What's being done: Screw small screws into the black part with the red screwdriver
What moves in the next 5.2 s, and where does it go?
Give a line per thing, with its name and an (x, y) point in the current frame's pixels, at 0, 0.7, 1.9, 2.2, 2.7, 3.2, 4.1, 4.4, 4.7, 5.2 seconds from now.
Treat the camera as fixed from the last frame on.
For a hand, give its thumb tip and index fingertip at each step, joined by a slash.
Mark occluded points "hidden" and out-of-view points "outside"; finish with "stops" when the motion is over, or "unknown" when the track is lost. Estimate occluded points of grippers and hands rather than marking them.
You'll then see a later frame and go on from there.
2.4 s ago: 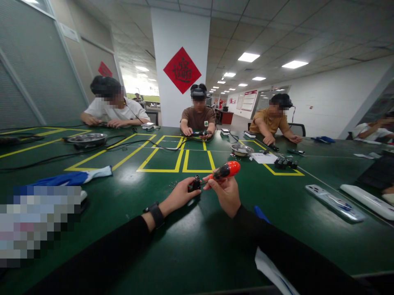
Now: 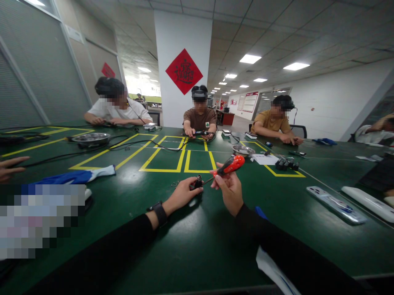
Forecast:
red and black screwdriver: (227, 168) (227, 174) (227, 174) (230, 174) (230, 174) (230, 175) (237, 175) (236, 172) (228, 175) (219, 177)
left hand: (203, 189)/(204, 183) (203, 189)/(203, 183) (204, 190)/(203, 184) (202, 188)/(204, 181) (203, 192)/(204, 178) (203, 189)/(204, 182) (203, 189)/(204, 181) (200, 191)/(199, 175) (180, 173)/(182, 171) (176, 179)/(173, 180)
right hand: (217, 176)/(219, 167) (215, 180)/(215, 167) (213, 180)/(211, 176) (216, 178)/(214, 174) (216, 178)/(214, 175) (216, 179)/(215, 175) (222, 176)/(220, 173) (226, 171)/(224, 169) (221, 172)/(218, 172) (218, 176)/(221, 172)

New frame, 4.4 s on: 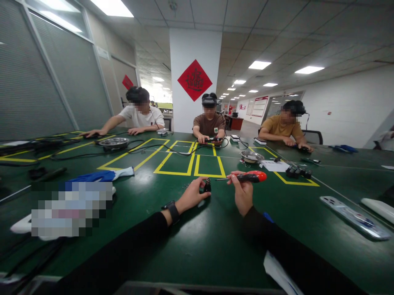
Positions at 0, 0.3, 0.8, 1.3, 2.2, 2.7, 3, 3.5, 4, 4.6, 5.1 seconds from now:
red and black screwdriver: (244, 177) (236, 179) (227, 181) (220, 181) (220, 180) (221, 180) (222, 179) (215, 183) (216, 182) (219, 189) (218, 189)
small metal screw: hidden hidden hidden hidden (190, 181) (193, 180) (193, 178) (196, 177) (201, 176) (206, 181) (212, 185)
left hand: (209, 194)/(209, 179) (191, 176)/(193, 174) (187, 181)/(184, 182) (188, 182)/(184, 183) (190, 182)/(188, 181) (193, 181)/(191, 181) (193, 179)/(192, 180) (192, 175)/(195, 181) (201, 178)/(199, 172) (210, 187)/(214, 182) (212, 188)/(215, 186)
right hand: (234, 175)/(232, 173) (230, 176)/(227, 176) (227, 180)/(230, 176) (227, 181)/(228, 180) (228, 180)/(227, 180) (230, 179)/(228, 179) (231, 178)/(230, 179) (221, 191)/(223, 190) (220, 192)/(220, 192) (216, 191)/(215, 189) (216, 192)/(215, 193)

